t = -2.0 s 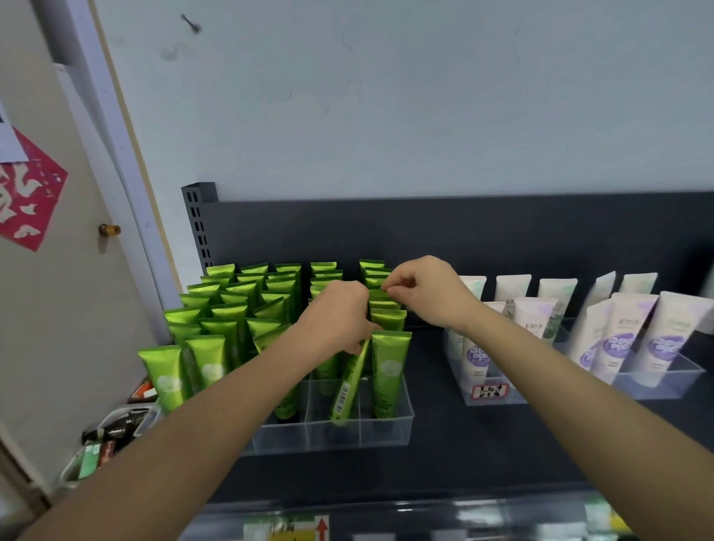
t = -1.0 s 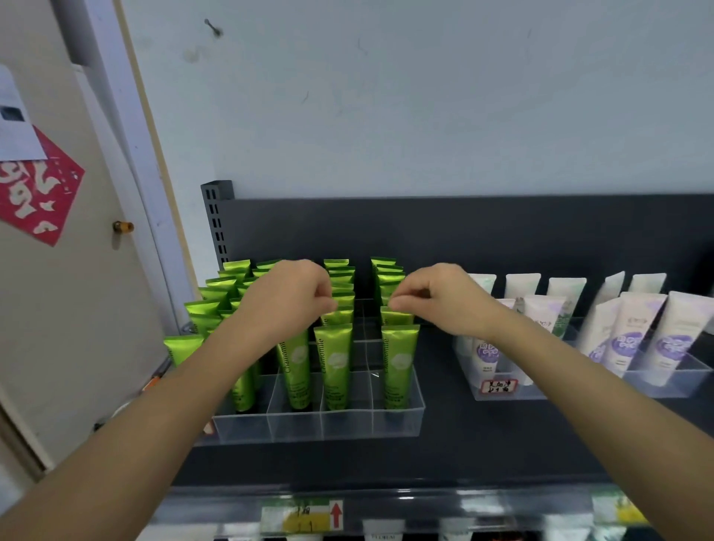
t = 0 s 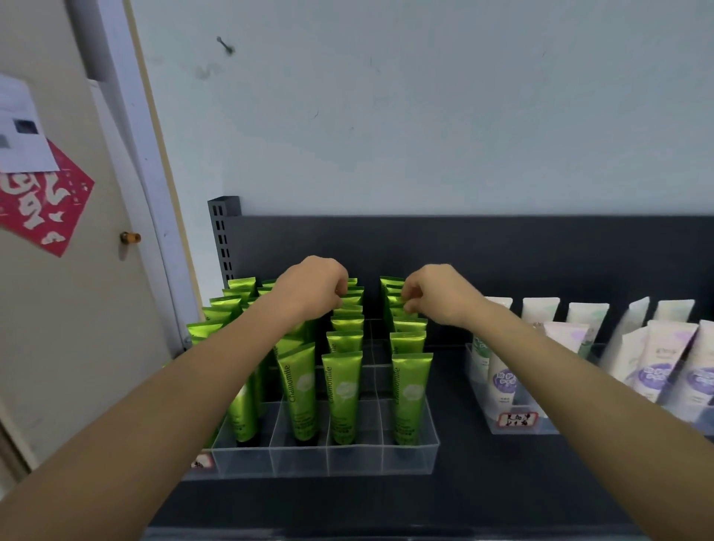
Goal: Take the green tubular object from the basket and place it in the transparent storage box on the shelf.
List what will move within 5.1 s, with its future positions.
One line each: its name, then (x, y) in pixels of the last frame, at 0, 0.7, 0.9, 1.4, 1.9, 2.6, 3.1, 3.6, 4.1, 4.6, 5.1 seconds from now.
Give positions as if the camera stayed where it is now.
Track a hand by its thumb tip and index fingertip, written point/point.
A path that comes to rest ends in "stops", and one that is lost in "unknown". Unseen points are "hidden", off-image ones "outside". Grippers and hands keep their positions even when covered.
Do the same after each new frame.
green hand cream tube: (242, 409) (242, 409) (242, 409) (242, 409) (242, 409) (242, 409) (242, 409) (242, 409) (242, 409) (242, 409) (238, 393)
left hand: (340, 298)/(343, 291) (348, 284)/(335, 292) (340, 284)/(336, 287) (339, 287)/(336, 289) (295, 292)/(297, 290) (275, 293)/(273, 295) (253, 317)/(257, 314) (249, 329)/(248, 326) (236, 324)/(237, 325) (221, 330)/(217, 338) (195, 381)/(193, 368)
right hand: (404, 305)/(401, 299) (396, 308)/(395, 303) (400, 282)/(398, 282) (404, 311)/(402, 304) (341, 284)/(337, 282) (289, 316)/(286, 313) (282, 320)/(288, 321) (284, 335)/(289, 337) (270, 330)/(282, 330) (263, 357)/(279, 352) (226, 358)/(246, 351)

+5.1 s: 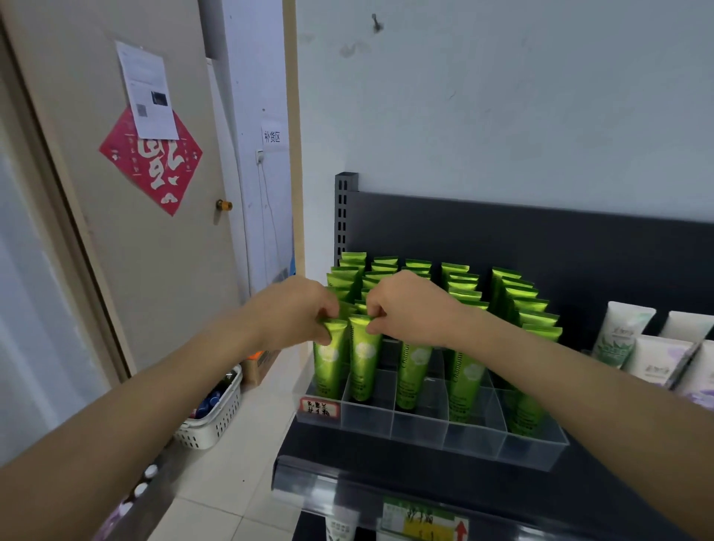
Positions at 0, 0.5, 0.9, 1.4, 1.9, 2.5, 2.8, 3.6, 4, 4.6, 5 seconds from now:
left hand: (332, 338)/(330, 327) (342, 283)/(325, 296) (325, 284)/(330, 277) (337, 279)/(340, 279) (340, 285)/(343, 283) (337, 277)/(341, 273) (339, 276)/(342, 275) (346, 264)/(343, 264) (344, 285)/(348, 283) (336, 271)/(337, 270) (332, 297)/(334, 300)
right hand: (363, 323)/(377, 320) (361, 294)/(379, 300) (372, 303)/(376, 304) (369, 301)/(372, 302) (369, 304)/(375, 305) (380, 280)/(380, 281) (383, 278)/(382, 284) (372, 273)/(376, 276) (366, 272)/(374, 280) (365, 276)/(370, 282) (364, 281)/(367, 285)

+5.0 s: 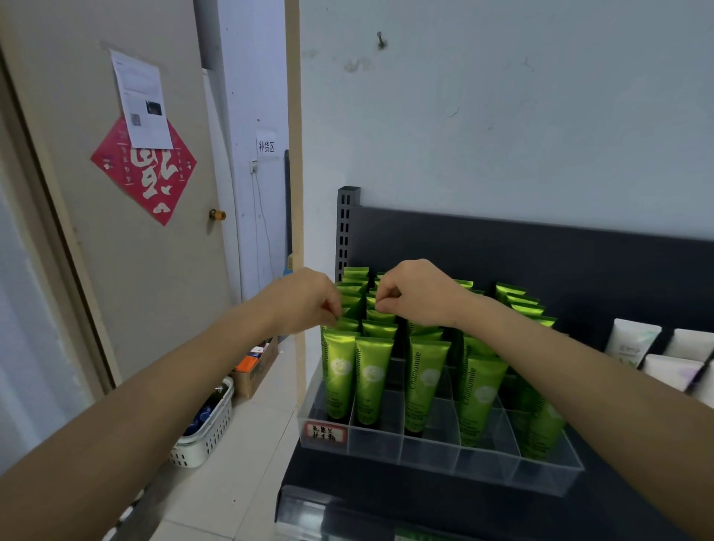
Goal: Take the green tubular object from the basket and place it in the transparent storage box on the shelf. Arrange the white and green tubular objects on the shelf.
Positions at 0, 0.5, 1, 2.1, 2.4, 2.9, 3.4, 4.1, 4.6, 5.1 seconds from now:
green hand cream tube: (340, 373) (340, 373) (322, 373) (321, 373) (321, 373) (321, 373) (321, 373) (321, 373) hidden hidden
left hand: (338, 316)/(340, 318) (350, 323)/(344, 320) (324, 339)/(325, 336) (351, 273)/(352, 273) (352, 281)/(355, 279) (354, 264)/(355, 266) (349, 273)/(351, 274) (382, 244)/(371, 250) (557, 271)/(548, 267) (693, 363)/(689, 344)
right hand: (372, 300)/(374, 304) (367, 304)/(371, 309) (358, 332)/(367, 331) (386, 285)/(383, 284) (386, 285)/(384, 290) (391, 279)/(390, 282) (389, 282)/(387, 281) (410, 263)/(404, 253) (588, 271)/(575, 260) outside

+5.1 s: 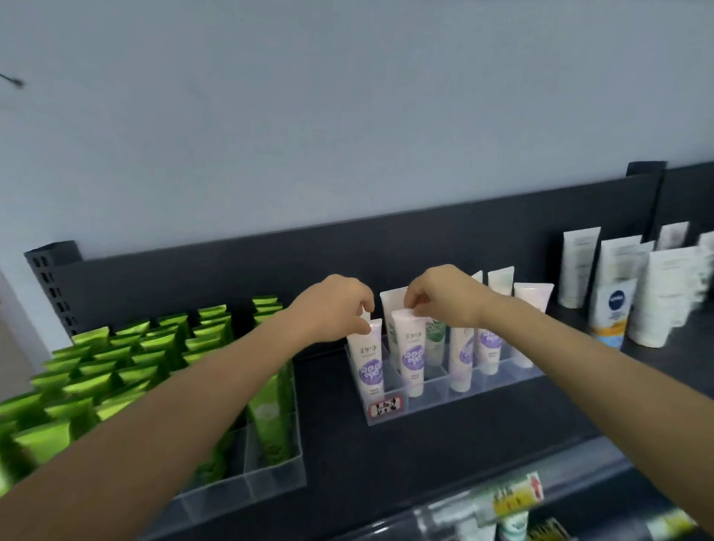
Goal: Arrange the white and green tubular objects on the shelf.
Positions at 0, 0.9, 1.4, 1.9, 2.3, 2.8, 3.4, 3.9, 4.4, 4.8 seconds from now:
white tube with purple label: (490, 348) (498, 328) (499, 336) (496, 339) stops
left hand: (369, 324)/(372, 308) (475, 310)/(456, 308) (459, 309)/(457, 305) (451, 306)/(454, 306) (446, 309)/(451, 309) (437, 279)/(432, 273) (436, 289)/(434, 291) (396, 296)/(401, 292) (408, 297)/(409, 295) (425, 283)/(413, 289)
right hand: (415, 306)/(408, 310) (490, 286)/(478, 286) (497, 288)/(484, 297) (494, 295)/(484, 300) (489, 293)/(481, 291) (474, 274)/(463, 268) (468, 280)/(465, 285) (497, 275)/(489, 279) (502, 274)/(493, 282) (513, 265)/(507, 271)

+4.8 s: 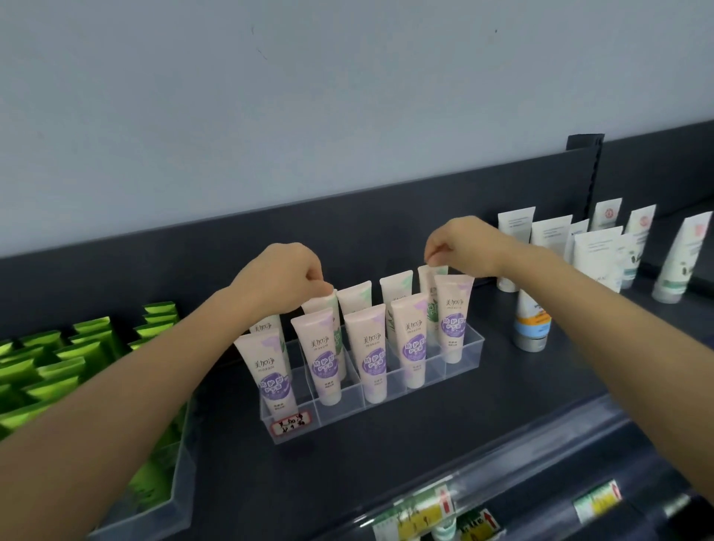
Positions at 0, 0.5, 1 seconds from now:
white tube with purple label: (321, 357) (328, 366) (335, 368)
left hand: (330, 281)/(318, 289) (324, 323)/(324, 317) (331, 323)/(326, 320)
right hand: (433, 255)/(428, 261) (455, 281)/(445, 284) (455, 285)/(440, 285)

